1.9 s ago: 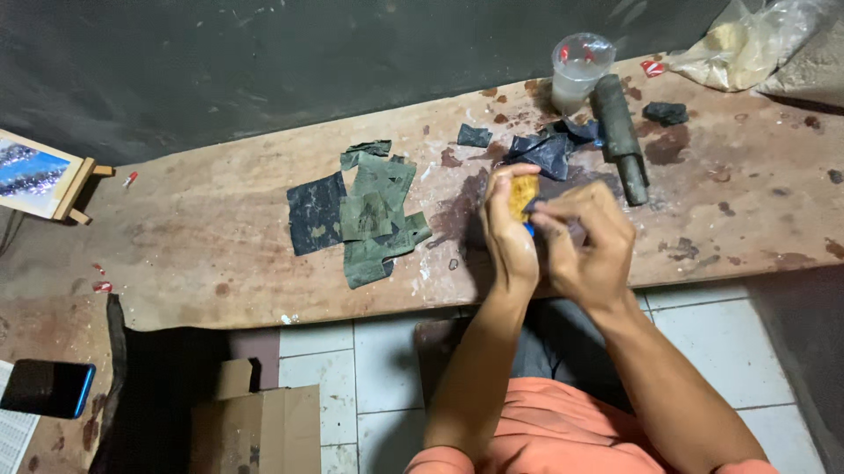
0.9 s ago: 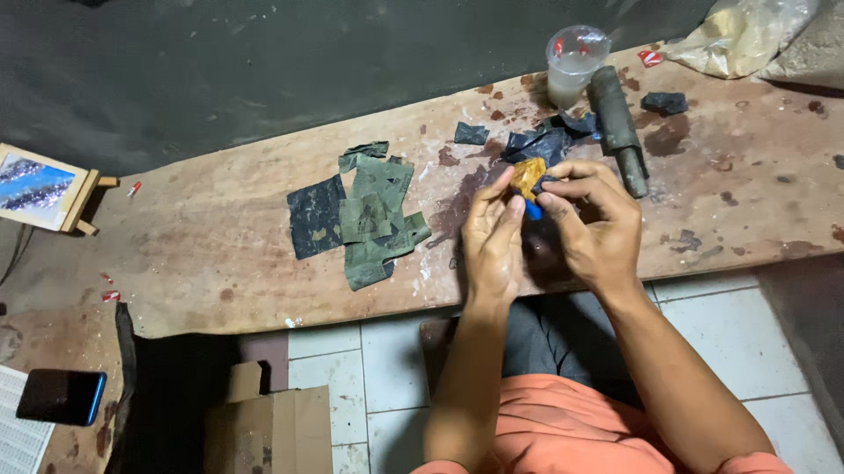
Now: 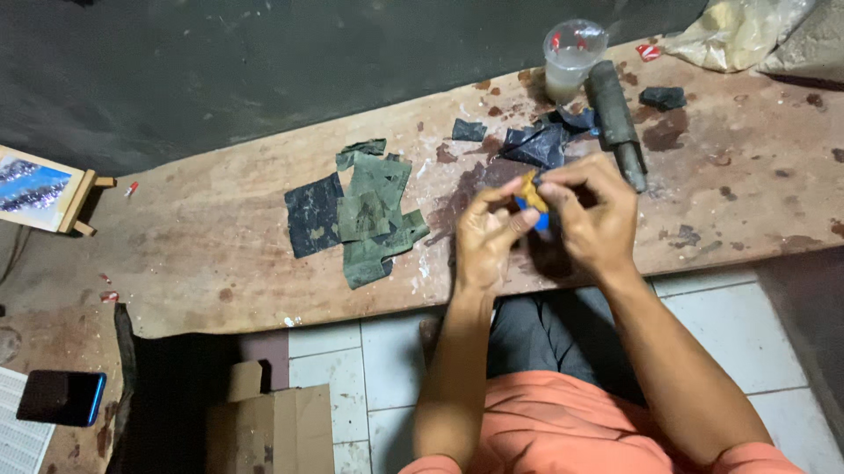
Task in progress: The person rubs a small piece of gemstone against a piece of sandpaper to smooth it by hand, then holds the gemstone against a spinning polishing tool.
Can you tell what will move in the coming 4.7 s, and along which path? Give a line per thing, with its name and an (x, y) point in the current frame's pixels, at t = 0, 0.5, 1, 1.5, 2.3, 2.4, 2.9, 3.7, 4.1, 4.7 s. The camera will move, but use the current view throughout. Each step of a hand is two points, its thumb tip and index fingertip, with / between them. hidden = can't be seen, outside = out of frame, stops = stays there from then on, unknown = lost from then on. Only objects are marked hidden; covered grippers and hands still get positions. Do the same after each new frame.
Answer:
amber and blue gemstone piece: (533, 200) (529, 203) (536, 200) (524, 195) (517, 190) (519, 190) (508, 196) (521, 207) (515, 195) (527, 195)
small black folded sandpaper piece: (539, 180) (534, 179) (540, 169) (537, 203) (527, 205) (530, 201) (523, 201) (534, 209) (517, 219) (534, 198)
left hand: (538, 214)/(517, 179) (530, 215)/(511, 183) (534, 214)/(518, 177) (530, 216)/(513, 177) (526, 214)/(506, 174) (525, 213)/(504, 173) (517, 217)/(496, 187) (525, 221)/(504, 185) (506, 208)/(493, 175) (517, 208)/(507, 178)
right hand: (541, 181)/(546, 181) (536, 176)/(540, 172) (542, 168)/(546, 164) (539, 205)/(541, 203) (535, 203)/(538, 200) (536, 202)/(538, 201) (528, 199)/(530, 199) (536, 210)/(539, 207) (522, 215)/(522, 214) (538, 196)/(537, 197)

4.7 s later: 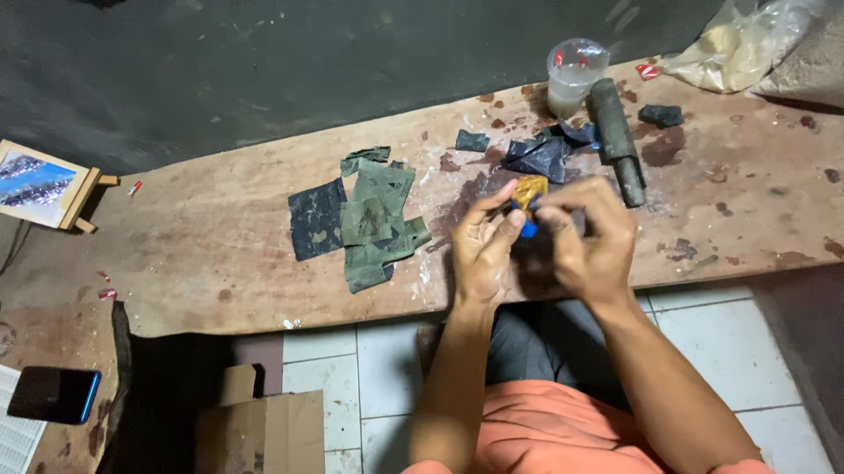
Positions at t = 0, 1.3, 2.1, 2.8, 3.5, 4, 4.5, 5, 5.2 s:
amber and blue gemstone piece: (527, 203) (518, 192) (520, 183) (520, 198) (520, 196) (525, 206) (528, 204) (522, 205) (529, 210)
small black folded sandpaper piece: (535, 205) (535, 193) (544, 187) (535, 198) (539, 188) (530, 184) (530, 179) (526, 195) (534, 198)
left hand: (518, 215)/(509, 186) (519, 209)/(540, 209) (523, 215)/(529, 196) (524, 211)/(505, 171) (520, 211)/(500, 173) (525, 215)/(505, 179) (525, 212)/(507, 177) (511, 202)/(508, 173) (519, 210)/(516, 181)
right hand: (539, 203)/(539, 205) (542, 188)/(540, 188) (531, 188)/(541, 172) (540, 194)/(538, 186) (538, 189)/(539, 180) (536, 187)/(534, 178) (537, 177)/(537, 175) (531, 198)/(530, 199) (542, 197)/(540, 199)

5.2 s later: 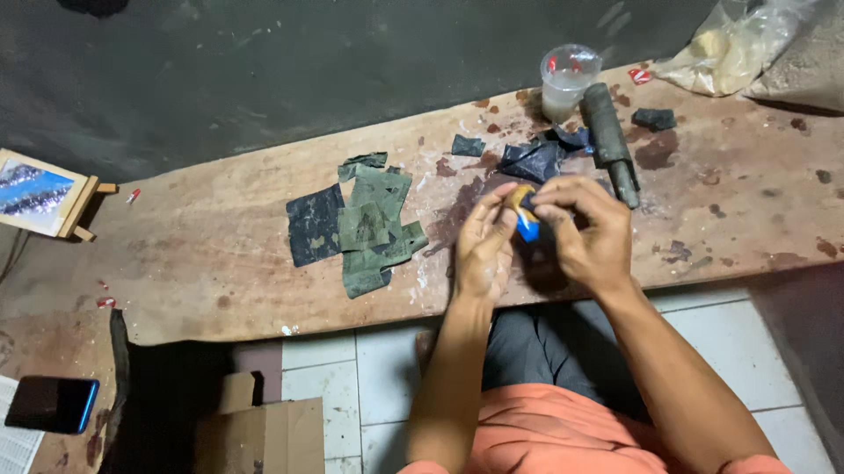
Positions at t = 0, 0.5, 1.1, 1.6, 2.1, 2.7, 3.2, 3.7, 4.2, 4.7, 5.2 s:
amber and blue gemstone piece: (524, 213) (532, 231) (458, 216) (454, 239) (455, 248) (485, 214) (507, 220) (520, 218) (522, 222) (517, 226) (504, 216)
small black folded sandpaper piece: (527, 201) (522, 205) hidden hidden hidden hidden hidden (565, 180) stops
small gray-green sandpaper piece: (467, 146) (467, 146) (467, 146) (457, 145) (486, 173) (522, 202) (523, 212) (532, 206) (532, 202) (523, 203) (510, 218)
left hand: (514, 213)/(511, 184) (523, 227)/(516, 204) (458, 223)/(441, 199) (455, 245)/(437, 222) (447, 227)/(448, 210) (512, 201)/(511, 195) (495, 205)/(505, 187) (520, 222)/(509, 188) (519, 220)/(508, 193) (510, 223)/(502, 195) (496, 215)/(494, 188)
right hand: (536, 200)/(534, 202) (534, 201)/(534, 200) (570, 196)/(562, 188) (475, 165)/(465, 131) (513, 168)/(492, 166) (533, 190)/(528, 199) (537, 209)/(542, 208) (536, 224)/(538, 220) (535, 212)/(537, 205) (530, 209)/(527, 213) (514, 230)/(512, 233)

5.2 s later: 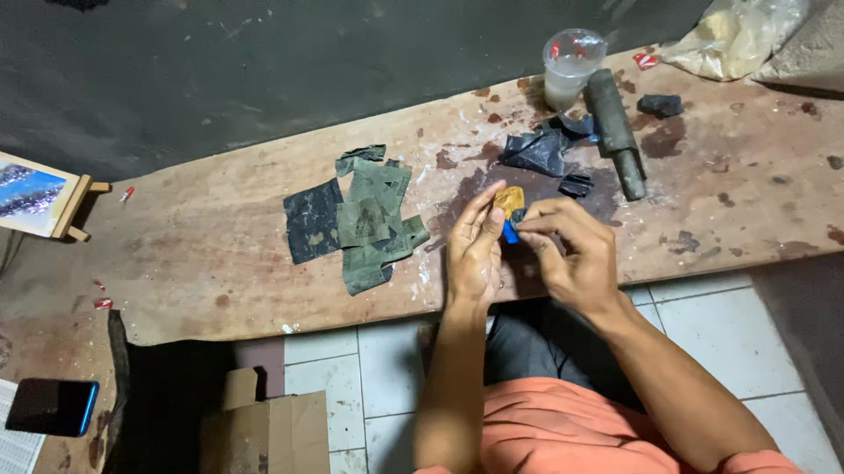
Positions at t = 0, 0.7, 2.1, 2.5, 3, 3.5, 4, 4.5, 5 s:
amber and blue gemstone piece: (509, 211) (513, 205) (521, 203) (508, 204) (511, 204) (523, 193) (530, 197) (526, 200) (518, 202)
small gray-green sandpaper piece: (518, 216) (523, 211) (545, 189) (548, 185) (535, 198) (539, 206) (547, 192) (540, 191) (537, 192)
left hand: (501, 210)/(498, 182) (504, 205)/(501, 175) (525, 208)/(501, 180) (518, 208)/(480, 206) (513, 214)/(499, 189) (525, 218)/(506, 193) (539, 223)/(520, 201) (524, 217)/(511, 192) (496, 212)/(506, 181)
right hand: (520, 226)/(518, 230) (523, 221)/(521, 224) (553, 190)/(545, 192) (555, 188)/(549, 190) (538, 203)/(534, 206) (544, 210)/(543, 213) (553, 194)/(547, 196) (541, 174)/(539, 179) (539, 188)/(539, 189)

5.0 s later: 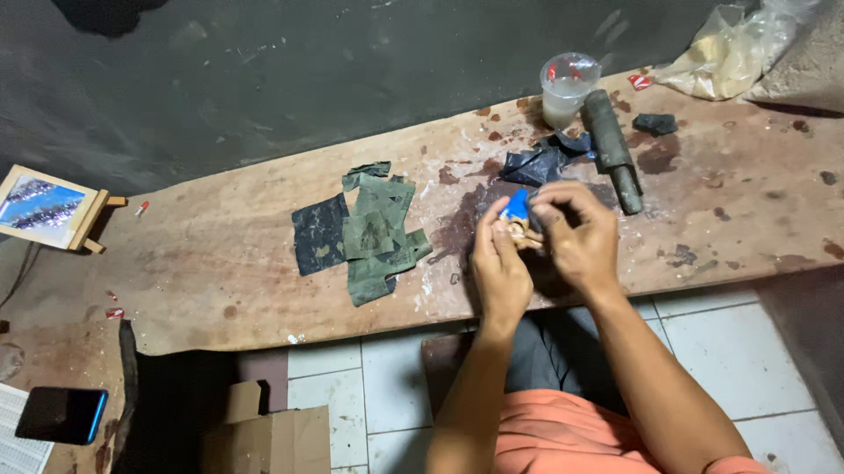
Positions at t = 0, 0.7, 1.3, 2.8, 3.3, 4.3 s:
amber and blue gemstone piece: (516, 215) (532, 212) (517, 217) (537, 223) (537, 218) (518, 202)
small gray-green sandpaper piece: (533, 205) (544, 191) (528, 212) (560, 201) (554, 197) (545, 204)
left hand: (494, 225)/(504, 196) (521, 226)/(518, 202) (532, 235)/(509, 198) (513, 223)/(527, 211) (519, 221)/(529, 215) (519, 213)/(511, 206)
right hand: (535, 202)/(535, 202) (549, 192)/(547, 195) (533, 216)/(529, 219) (563, 204)/(564, 207) (556, 197)/(554, 201) (548, 191)/(546, 196)

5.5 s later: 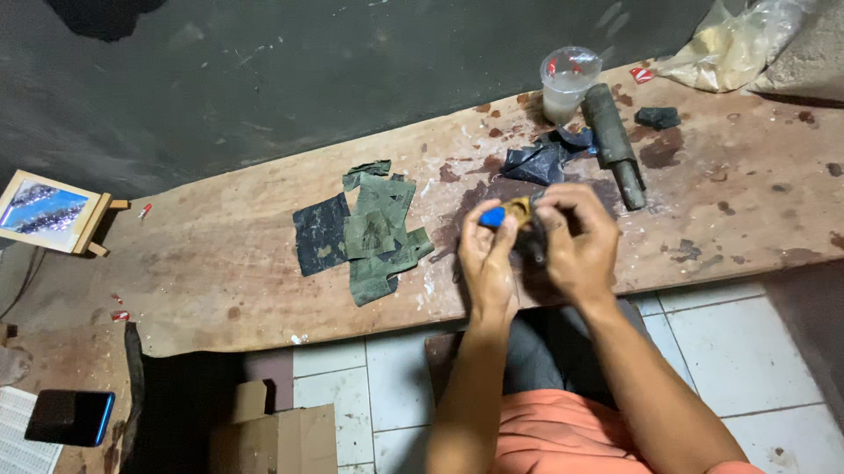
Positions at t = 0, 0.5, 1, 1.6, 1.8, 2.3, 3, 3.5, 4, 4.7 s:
amber and blue gemstone piece: (508, 213) (513, 219) (513, 214) (517, 208) (513, 200) (521, 209) (524, 218) (521, 217) (505, 207) (520, 215)
left hand: (510, 219)/(496, 202) (524, 226)/(501, 216) (523, 221)/(500, 221) (526, 215)/(496, 199) (522, 208)/(501, 176) (528, 214)/(513, 185) (532, 219)/(502, 198) (520, 222)/(503, 195) (506, 214)/(480, 200) (522, 238)/(496, 210)

